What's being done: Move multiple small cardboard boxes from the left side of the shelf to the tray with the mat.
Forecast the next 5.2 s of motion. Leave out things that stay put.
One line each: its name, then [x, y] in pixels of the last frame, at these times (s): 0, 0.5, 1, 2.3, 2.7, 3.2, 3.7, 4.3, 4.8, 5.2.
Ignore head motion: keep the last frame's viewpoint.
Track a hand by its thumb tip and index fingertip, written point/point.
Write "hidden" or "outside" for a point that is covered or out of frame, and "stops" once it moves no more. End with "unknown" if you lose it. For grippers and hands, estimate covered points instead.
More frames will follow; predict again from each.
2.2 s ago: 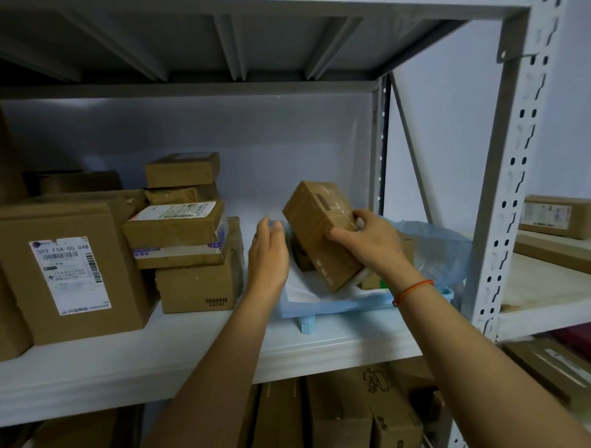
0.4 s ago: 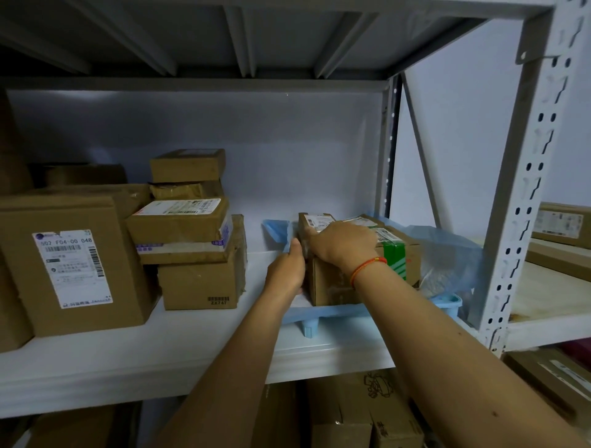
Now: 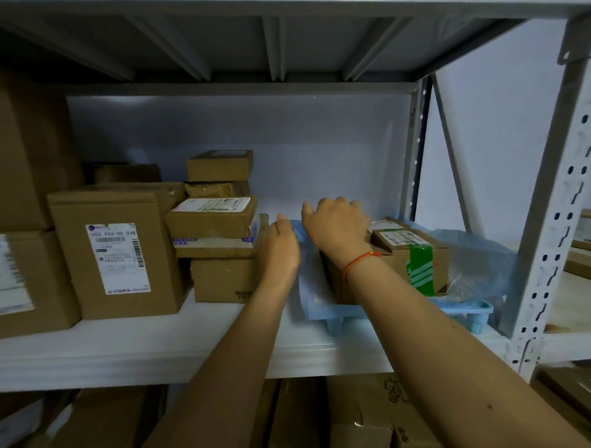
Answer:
labelled box with purple-printed tape: [214, 226] [214, 226] [208, 226] [243, 186] [284, 181] [353, 166] [391, 178] [387, 202] [384, 201] [378, 208]
left hand: [278, 213]/[301, 230] [166, 220]/[162, 219] [161, 226]/[161, 225] [213, 207]/[212, 204] [243, 199]/[239, 186] [316, 168]/[297, 150] [365, 177]/[361, 180] [355, 187]/[351, 192] [337, 187]/[334, 190] [324, 187]/[321, 192]
right hand: [312, 199]/[325, 210] [237, 194]/[257, 209] [234, 205]/[238, 213] [279, 188]/[285, 185] [319, 201]/[321, 177] [373, 176]/[380, 170] [400, 169]/[399, 182] [392, 185]/[392, 202] [385, 209]/[397, 211] [387, 218]/[416, 210]

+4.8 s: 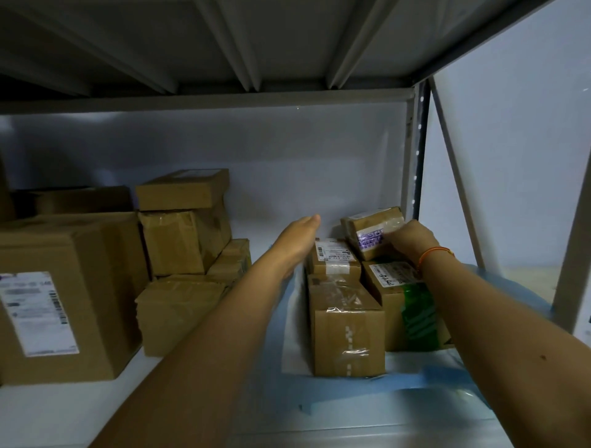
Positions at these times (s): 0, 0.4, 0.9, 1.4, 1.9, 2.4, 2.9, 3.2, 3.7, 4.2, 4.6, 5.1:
cardboard box with black stamp: [175, 312] [175, 312] [175, 312] [173, 329] [176, 344] [195, 250] [238, 229] [268, 220] [308, 200] [314, 215] [324, 224] [319, 229]
left hand: [317, 215]/[316, 216] [300, 217]/[299, 220] [192, 224]/[207, 227] [152, 241]/[166, 240] [147, 246]/[164, 246] [146, 242]/[159, 243] [180, 220]/[212, 236] [221, 222]/[229, 224] [309, 213]/[296, 200] [301, 239]/[298, 228] [310, 242]/[308, 235] [227, 219]/[233, 213]
right hand: [379, 235]/[394, 237] [381, 248]/[416, 236] [242, 228]/[257, 227] [180, 337]/[192, 286] [181, 322]/[197, 282] [251, 195]/[252, 218] [301, 176]/[297, 218] [311, 184]/[312, 206] [301, 184]/[336, 176] [339, 207]/[326, 196] [347, 215]/[333, 195] [245, 173]/[245, 191]

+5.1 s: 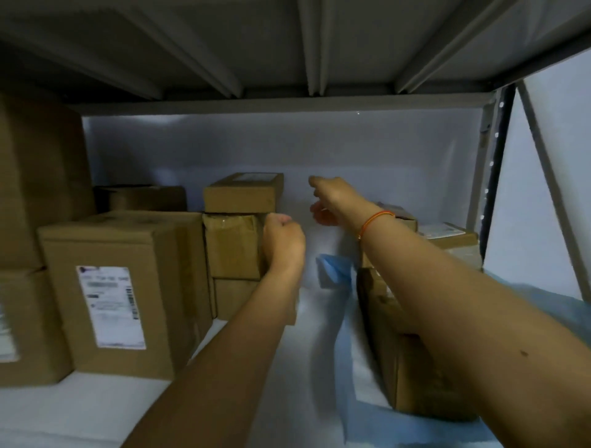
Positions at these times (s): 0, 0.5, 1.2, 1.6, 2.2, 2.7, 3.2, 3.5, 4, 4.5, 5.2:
flat cardboard box with small barcode label: [245, 192] [245, 193] [318, 201] [376, 215] [446, 276] [455, 283] stops
tape-wrapped box with shipping label: [237, 245] [237, 245] [237, 245] [237, 245] [237, 245] [237, 245] [237, 245] [229, 228] [250, 231] [262, 229] [307, 189]
left hand: [289, 226]/[295, 219] [219, 229]/[228, 223] [275, 196]/[277, 204] [350, 214]/[314, 221] [358, 242]/[374, 255] [345, 241]/[350, 247] [232, 241]/[237, 242] [213, 248]/[222, 250] [213, 254]/[223, 255] [216, 254]/[223, 253] [219, 249]/[227, 251]
right hand: [309, 179]/[307, 197] [261, 182]/[263, 200] [396, 193]/[403, 196] [457, 191]/[448, 218] [501, 258]/[505, 265] [504, 230]/[516, 242] [294, 207]/[301, 203] [241, 227]/[240, 201] [267, 209]/[268, 203] [248, 208]/[298, 204] [370, 166]/[351, 182]

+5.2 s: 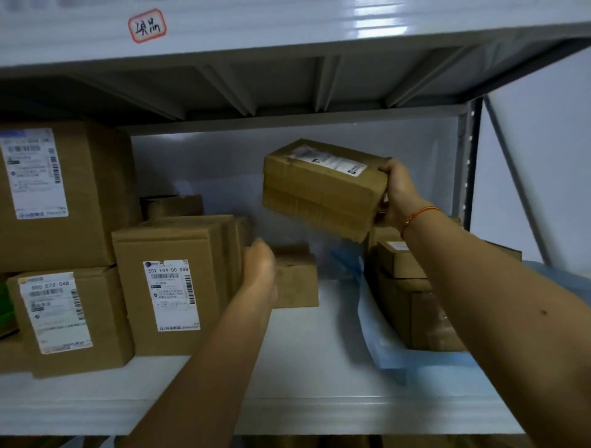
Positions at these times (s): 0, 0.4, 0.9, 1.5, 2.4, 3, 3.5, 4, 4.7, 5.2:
tape-wrapped box with shipping label: [325, 189] [350, 197] [393, 181] [455, 191] [440, 203] [446, 201] stops
plain brown cardboard box: [295, 282] [295, 282] [295, 282] [295, 282] [295, 282] [295, 282] [295, 282] [290, 282] [295, 286] [307, 250]
left hand: [259, 241]/[262, 244] [265, 207]/[266, 213] [346, 182]/[333, 186] [394, 186]/[380, 191] [375, 201]/[363, 206] [342, 219]/[336, 224] [265, 237]/[270, 247] [256, 244]/[268, 251] [262, 249]/[267, 255] [258, 247]/[257, 249]
right hand: [378, 168]/[363, 181] [406, 167]/[387, 183] [462, 153]/[444, 173] [489, 168]/[489, 190] [481, 185]/[500, 197] [429, 159]/[433, 162] [290, 236]/[294, 237] [282, 287]/[294, 260] [297, 288]/[306, 268] [298, 231]/[315, 228]

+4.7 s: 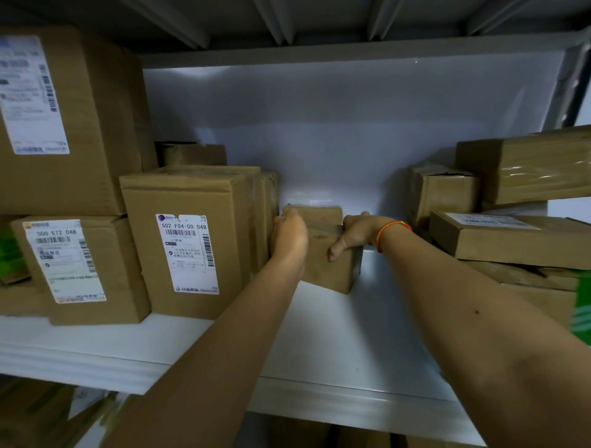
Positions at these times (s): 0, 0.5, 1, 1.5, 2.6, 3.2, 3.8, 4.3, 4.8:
plain brown cardboard box: [327, 256] [347, 214] [368, 168] [382, 145] [464, 144] [511, 191] [519, 189] stops
left hand: [292, 210]/[295, 217] [290, 208]/[287, 210] [292, 204]/[283, 206] [304, 199]/[306, 196] [338, 203]/[346, 209] [392, 201]/[395, 209] [379, 205]/[388, 209] [308, 201]/[322, 204] [293, 222]/[294, 221]
right hand: [328, 257]/[339, 236] [339, 191]/[358, 190] [416, 153]/[395, 177] [439, 157]/[410, 173] [507, 93]/[519, 94] outside [568, 107]/[585, 89] [344, 167]/[354, 176] [326, 217]/[329, 204]

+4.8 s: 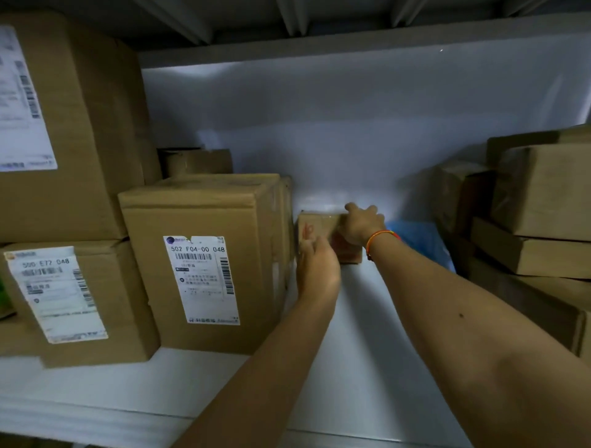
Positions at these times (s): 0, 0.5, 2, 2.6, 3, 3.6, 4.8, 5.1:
red-printed box with yellow tape: [331, 236] [327, 237] [369, 234] [458, 172] outside outside outside outside
left hand: [318, 236]/[316, 233] [320, 244]/[319, 246] [348, 257]/[347, 256] [366, 248]/[349, 241] [476, 199]/[472, 197] [587, 205]/[586, 215] [556, 226]/[511, 227] [531, 233]/[491, 229]
right hand: [347, 225]/[348, 211] [325, 242]/[344, 222] [355, 192]/[378, 203] [490, 94]/[477, 144] outside outside outside outside

